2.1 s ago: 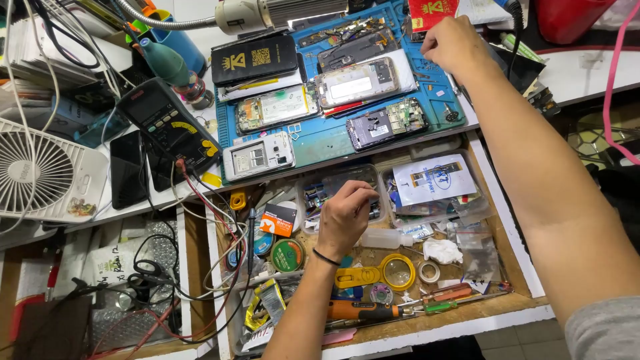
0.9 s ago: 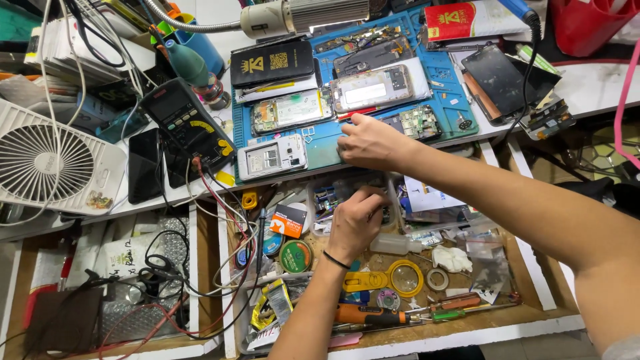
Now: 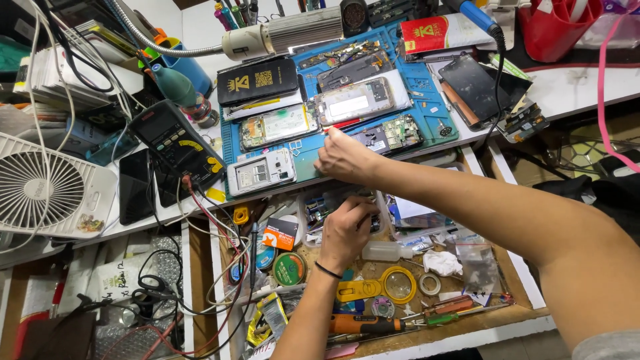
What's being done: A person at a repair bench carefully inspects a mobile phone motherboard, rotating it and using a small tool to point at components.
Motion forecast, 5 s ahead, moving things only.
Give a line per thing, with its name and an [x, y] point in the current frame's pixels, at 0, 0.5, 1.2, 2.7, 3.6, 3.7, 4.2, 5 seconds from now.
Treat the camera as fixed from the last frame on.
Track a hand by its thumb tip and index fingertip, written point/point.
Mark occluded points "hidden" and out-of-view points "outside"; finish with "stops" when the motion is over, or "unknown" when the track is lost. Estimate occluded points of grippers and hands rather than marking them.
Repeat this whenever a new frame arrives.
white phone mid-frame: [261, 172] [261, 172] [261, 172] [261, 172] [270, 162] [268, 159] [274, 163] [272, 163]
left hand: [365, 212]/[377, 214] [369, 214]/[377, 212] [368, 213]/[377, 211] [267, 198]/[263, 144] [259, 187]/[264, 143] [259, 183]/[261, 138] [264, 189]/[267, 146] [262, 188]/[265, 143]
right hand: [331, 158]/[335, 159] [414, 73]/[418, 87] [429, 74]/[434, 74] [335, 212]/[350, 231] stops

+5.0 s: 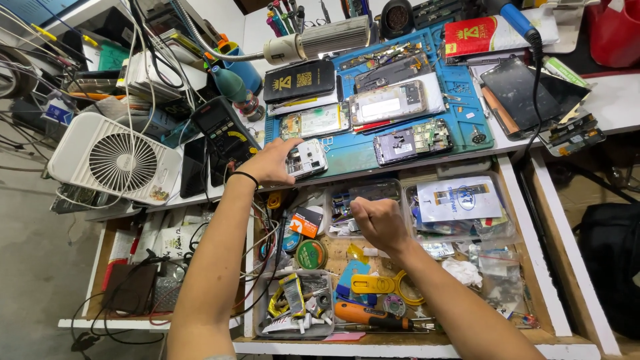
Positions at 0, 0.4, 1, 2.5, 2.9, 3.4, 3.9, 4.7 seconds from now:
white phone mid-frame: [301, 160] [301, 160] [286, 141] [346, 189] [333, 190] [342, 193] [352, 189] [324, 193]
blue phone motherboard assembly: hidden hidden hidden [360, 188] [371, 189] [366, 186] [366, 188] [384, 183]
left hand: [293, 182]/[301, 141] [293, 183]/[299, 143] [285, 168]/[286, 122] [365, 220]/[349, 173] [333, 201]/[351, 170] [340, 204]/[351, 181] [368, 217]/[355, 169] [332, 205]/[343, 175]
right hand: [353, 207]/[366, 227] [353, 204]/[366, 226] [353, 205]/[365, 226] [347, 206]/[354, 174] [355, 191]/[357, 169] [350, 199]/[362, 175] [354, 196]/[361, 168] [402, 174]/[360, 169]

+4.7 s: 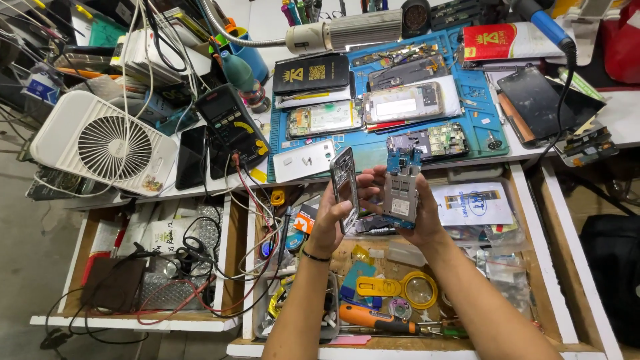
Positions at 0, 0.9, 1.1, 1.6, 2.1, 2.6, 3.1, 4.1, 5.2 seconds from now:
white phone mid-frame: [345, 190] [330, 186] [337, 180] [362, 188] [317, 162] [306, 156] stops
blue phone motherboard assembly: [402, 183] [416, 183] [427, 179] [426, 181] [406, 182] [395, 196] [387, 205] [376, 207] [383, 207]
left hand: [350, 203]/[359, 173] [325, 198]/[342, 172] [352, 208]/[333, 167] [363, 214]/[348, 168] [314, 190]/[312, 148] [352, 168]/[332, 137] [376, 200]/[369, 185] [366, 194]/[365, 187] [374, 197]/[368, 189]
right hand: [422, 175]/[375, 167] [439, 170]/[389, 161] [450, 170]/[402, 155] [447, 175]/[399, 155] [429, 180]/[380, 166] [418, 183]/[364, 179] [393, 200]/[366, 202] [379, 210]/[354, 213] [395, 210]/[371, 208]

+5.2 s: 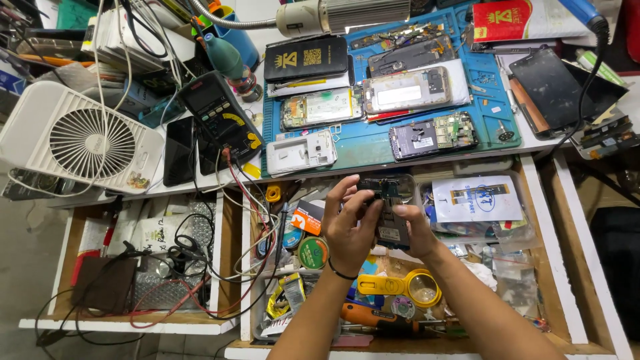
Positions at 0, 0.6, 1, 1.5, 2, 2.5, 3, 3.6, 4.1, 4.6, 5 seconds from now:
blue phone motherboard assembly: [386, 208] [381, 211] [471, 181] [488, 180] [486, 181] [487, 181] [485, 179] [477, 180] stops
black opened phone with green circuit board: [432, 136] [432, 136] [432, 136] [432, 136] [440, 135] [435, 136] [406, 112] [300, 147] stops
left hand: [378, 200]/[371, 191] [373, 199]/[370, 189] [374, 176]/[372, 159] [419, 163]/[430, 105] [418, 165]/[429, 102] [413, 165]/[425, 104] [387, 148]/[387, 78] [292, 174]/[291, 116] [289, 175]/[292, 120] [296, 176]/[298, 121] [303, 173]/[298, 125]
right hand: [398, 209]/[372, 206] [383, 210]/[354, 204] [498, 176]/[464, 148] [522, 179]/[490, 150] [517, 178]/[488, 149] [517, 178]/[488, 148] [514, 178]/[486, 148] [506, 177]/[477, 148] stops

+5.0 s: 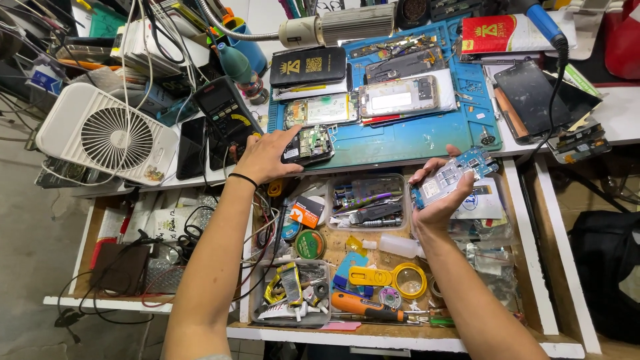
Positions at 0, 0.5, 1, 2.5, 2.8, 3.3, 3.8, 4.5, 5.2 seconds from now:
blue phone motherboard assembly: [453, 177] [452, 178] [451, 178] [451, 177] [450, 175] [417, 175] [410, 175] [412, 184] [402, 186]
black opened phone with green circuit board: [302, 147] [303, 149] [292, 127] [302, 152] [301, 150] [299, 154] stops
left hand: [301, 171]/[298, 127] [297, 175]/[301, 126] [286, 158]/[287, 101] [302, 175]/[309, 122] [303, 176]/[308, 120] [336, 166]/[328, 130] [419, 217]/[404, 186] [373, 207]/[370, 186] [379, 206]/[374, 186]
right hand: [474, 175]/[451, 150] [473, 175]/[451, 149] [471, 174]/[449, 149] [471, 174]/[448, 150] [469, 172]/[444, 147] [458, 165]/[390, 147] [437, 161]/[392, 147] [418, 186]/[388, 156] [402, 191]/[376, 166]

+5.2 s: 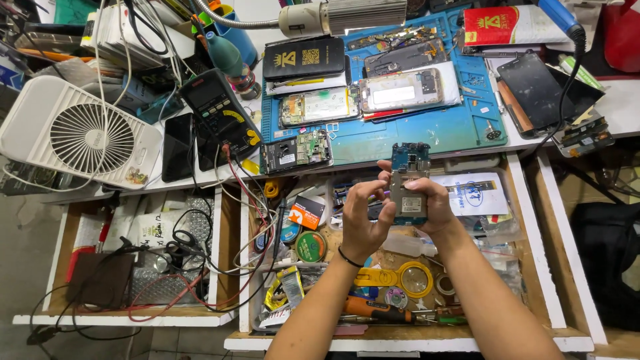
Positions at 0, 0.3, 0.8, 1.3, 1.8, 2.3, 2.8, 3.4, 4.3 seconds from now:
blue phone motherboard assembly: [410, 182] [399, 178] [415, 165] [413, 165] stops
bunch of red, black and white test leads: [258, 227] [258, 227] [258, 227] [258, 227] [250, 227] [183, 231] [189, 244] [182, 250] [182, 250]
left hand: [391, 204]/[384, 183] [384, 188]/[378, 175] [338, 178]/[320, 161] [288, 238]/[288, 230] [259, 253]/[256, 228] [176, 246]/[172, 223] [210, 274]/[200, 232] [297, 227]/[288, 202] [294, 239]/[287, 208]
right hand: [411, 187]/[381, 161] [398, 185]/[376, 161] [414, 174]/[405, 156] [413, 175]/[404, 157] stops

